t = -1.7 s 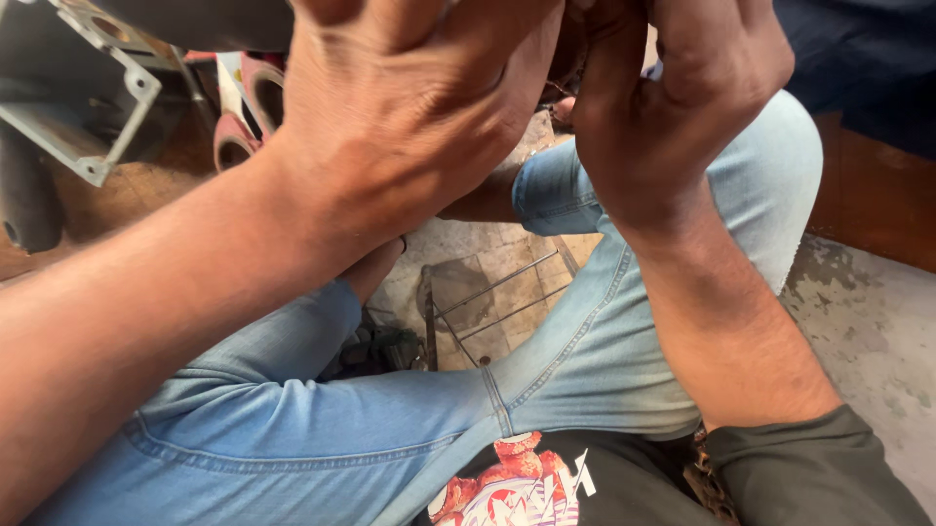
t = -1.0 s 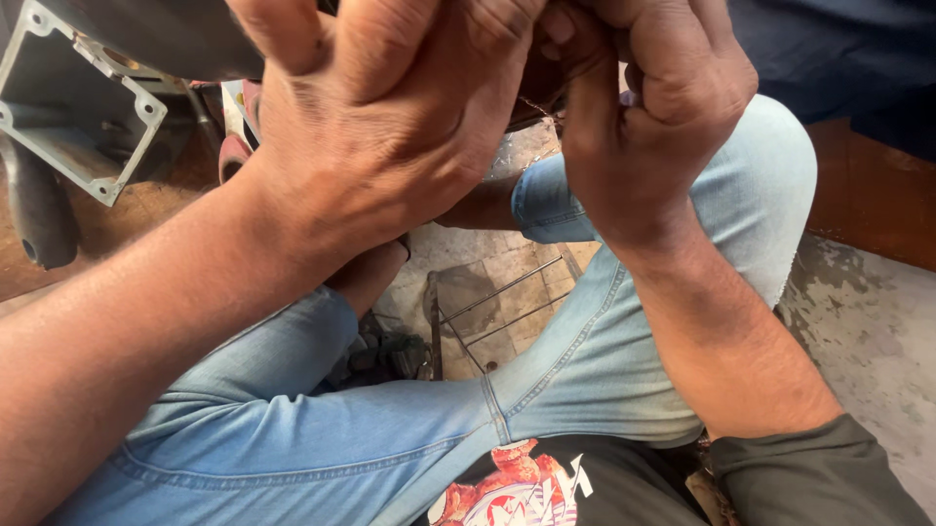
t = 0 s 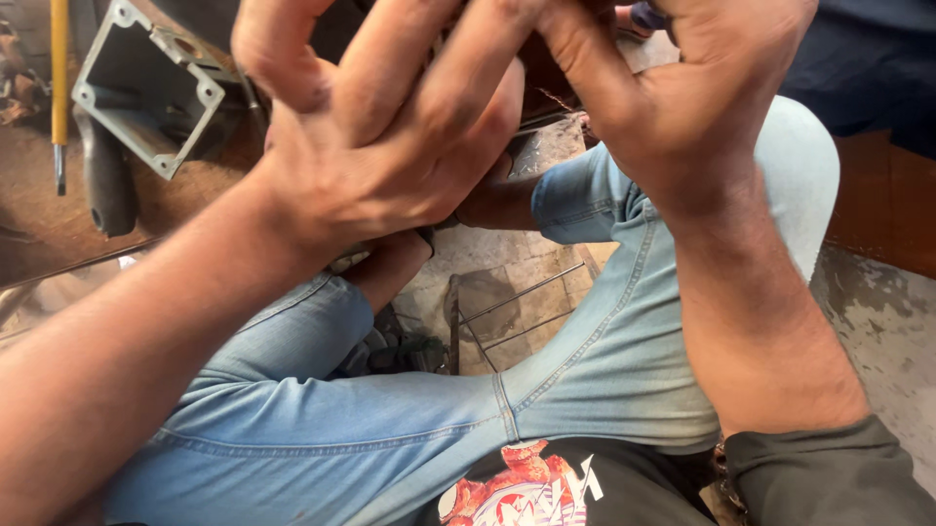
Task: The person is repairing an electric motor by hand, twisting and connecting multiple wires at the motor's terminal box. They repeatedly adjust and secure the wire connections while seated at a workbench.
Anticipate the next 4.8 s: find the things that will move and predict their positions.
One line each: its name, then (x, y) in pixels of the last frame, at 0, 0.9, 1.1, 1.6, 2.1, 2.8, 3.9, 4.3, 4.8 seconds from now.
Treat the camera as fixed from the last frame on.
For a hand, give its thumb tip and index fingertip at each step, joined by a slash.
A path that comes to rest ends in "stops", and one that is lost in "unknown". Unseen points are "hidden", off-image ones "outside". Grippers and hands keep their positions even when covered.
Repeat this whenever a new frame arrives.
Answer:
bunch of motor lead wires: (556, 99) hidden hidden hidden hidden hidden hidden (489, 61) (505, 75)
left hand: (434, 95)/(469, 45) (518, 60)/outside (522, 57)/outside (517, 36)/outside (546, 45)/outside (548, 29)/outside unknown
right hand: (564, 7)/(580, 4) outside/(643, 19) outside/(638, 16) outside/(643, 18) outside/(653, 35) outside/(692, 37) (675, 4)/(676, 12) (489, 161)/(492, 127) (548, 23)/outside

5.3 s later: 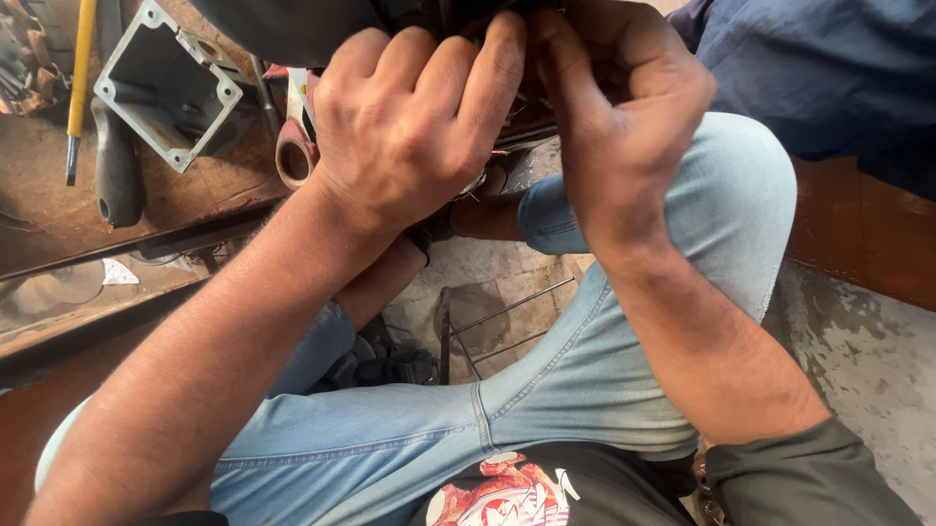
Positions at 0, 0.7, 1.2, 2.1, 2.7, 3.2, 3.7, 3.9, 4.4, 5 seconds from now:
bunch of motor lead wires: (524, 95) (549, 94) (568, 94) (556, 86) (558, 71) (558, 61) (561, 43) (563, 48) (560, 47) (563, 63)
left hand: (462, 52)/outside (518, 48)/outside (487, 53)/(510, 7) (485, 52)/outside (483, 51)/outside (519, 35)/outside (513, 46)/(510, 20) (514, 44)/(513, 21) (511, 28)/(512, 14) (497, 31)/outside
right hand: (556, 18)/(549, 19) outside/(625, 29) (617, 15)/(597, 36) (581, 24)/(587, 26) (594, 20)/(585, 5) (596, 17)/(597, 6) outside/(594, 0) (610, 1)/outside (617, 11)/(598, 1) (616, 8)/outside

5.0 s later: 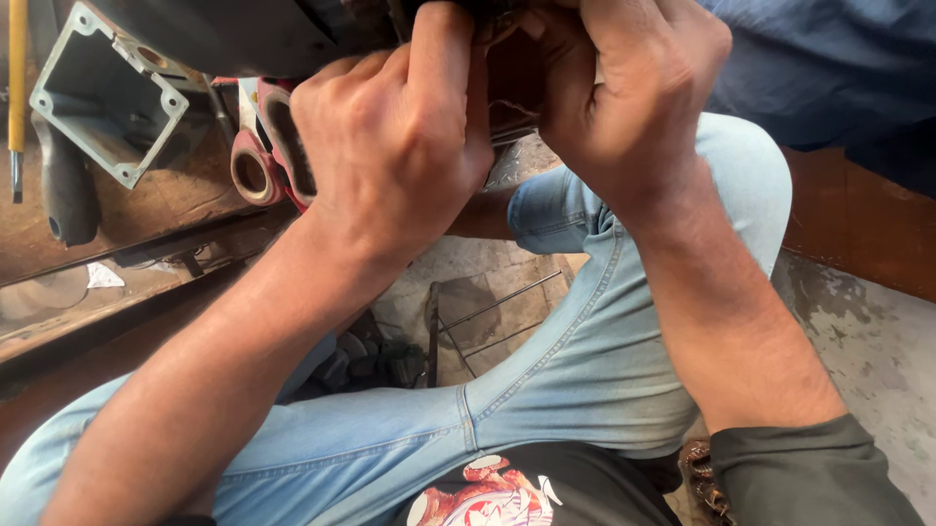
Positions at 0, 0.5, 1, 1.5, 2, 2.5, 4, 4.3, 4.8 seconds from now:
bunch of motor lead wires: (512, 73) (516, 76) (525, 39) (533, 17) (523, 43) (493, 4) (461, 62) (460, 58) (449, 59)
left hand: (442, 39)/outside (465, 43)/(463, 5) (492, 55)/outside (532, 50)/(496, 23) (499, 66)/(465, 50) (460, 15)/outside (120, 346)/(19, 282) (125, 365)/(24, 302) (160, 355)/(86, 295)
right hand: (568, 12)/outside (558, 12)/(532, 15) (613, 10)/(556, 19) outside/(577, 3) (539, 34)/(549, 22) (497, 30)/(526, 42) outside outside outside/(518, 6)

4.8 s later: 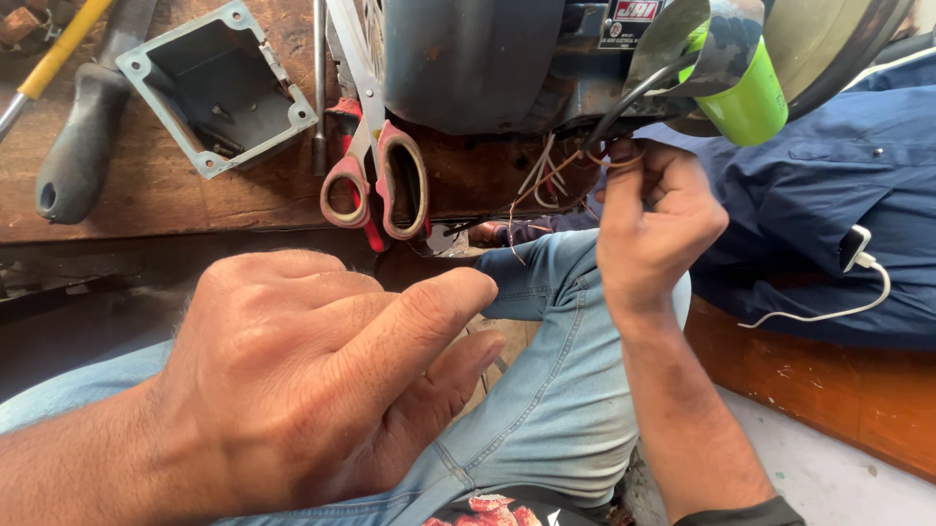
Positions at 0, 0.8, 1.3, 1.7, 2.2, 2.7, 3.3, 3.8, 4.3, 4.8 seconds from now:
bunch of motor lead wires: (556, 169) (555, 171) (552, 168) (541, 171) (537, 177) (539, 173) (533, 180) (537, 172) (544, 172) (551, 164)
left hand: (477, 348)/(473, 288) (451, 338)/(434, 281) (415, 350)/(419, 294) (395, 325)/(403, 273) (401, 325)/(416, 284) (395, 328)/(410, 290) (375, 321)/(399, 283) (402, 315)/(393, 268) (414, 328)/(406, 285) (447, 312)/(431, 273)
right hand: (622, 144)/(619, 155) (640, 161)/(629, 162) (620, 161)/(612, 156) (608, 156)/(587, 155) (605, 154)/(589, 158) (602, 156)/(581, 155) (605, 152)/(591, 154) (613, 162)/(598, 159) (625, 155)/(612, 152) (625, 141)/(620, 139)

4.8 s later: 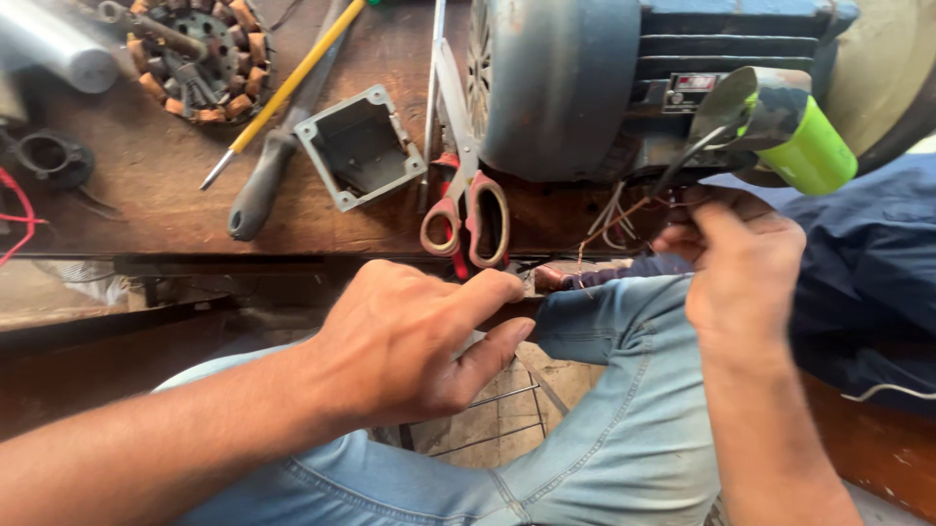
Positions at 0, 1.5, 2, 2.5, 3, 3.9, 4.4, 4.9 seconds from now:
bunch of motor lead wires: (623, 213) (650, 225) (650, 238) (653, 246) (635, 247) (640, 235) (632, 239) (639, 229)
left hand: (525, 334)/(512, 299) (638, 227)/(634, 201) (668, 214)/(634, 217) (685, 202)/(649, 205) (661, 212)/(640, 202) (653, 202)/(629, 206) (636, 199)/(629, 195) (636, 194)/(624, 189)
right hand: (697, 193)/(692, 192) (663, 212)/(696, 193) (675, 215)/(713, 208) (680, 217)/(702, 214) (673, 206)/(693, 216) (693, 217)/(675, 219) (678, 204)/(674, 199) (681, 198)/(674, 188)

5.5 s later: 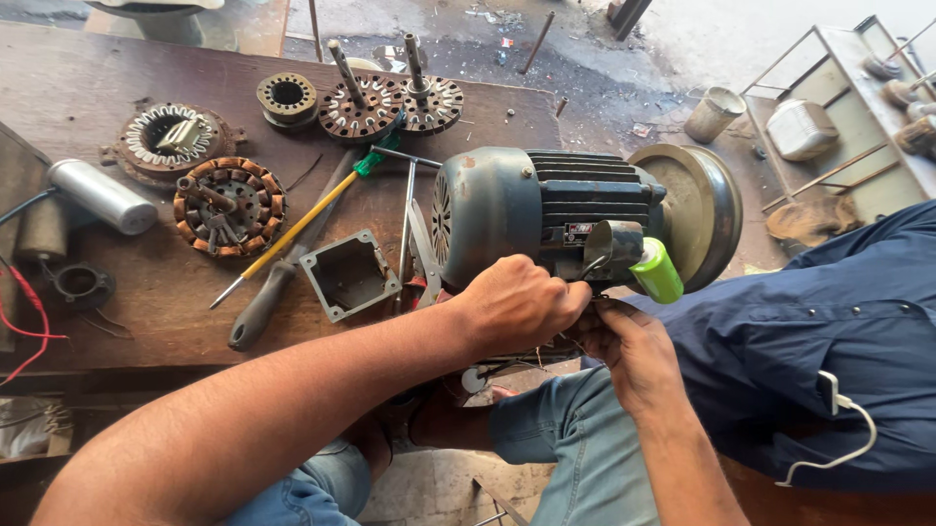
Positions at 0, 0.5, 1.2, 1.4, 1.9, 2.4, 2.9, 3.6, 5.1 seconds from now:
bunch of motor lead wires: (573, 330) (575, 330) (574, 332) (569, 336) (561, 320) (561, 320) (561, 320) (567, 336) (553, 323)
left hand: (564, 303)/(551, 301) (568, 302)/(553, 302) (572, 308)/(556, 304) (584, 305)/(553, 298) (404, 306)/(409, 304) (324, 269)/(338, 268) (399, 268)/(391, 260) (568, 325)/(577, 302) (533, 389)/(532, 337)
right hand: (605, 307)/(590, 305) (598, 305)/(587, 312) (600, 307)/(592, 317) (600, 301)/(593, 307) (616, 332)/(619, 328) (495, 399)/(498, 389) (594, 362)/(603, 359) (592, 320)/(582, 321) (603, 307)/(602, 311)

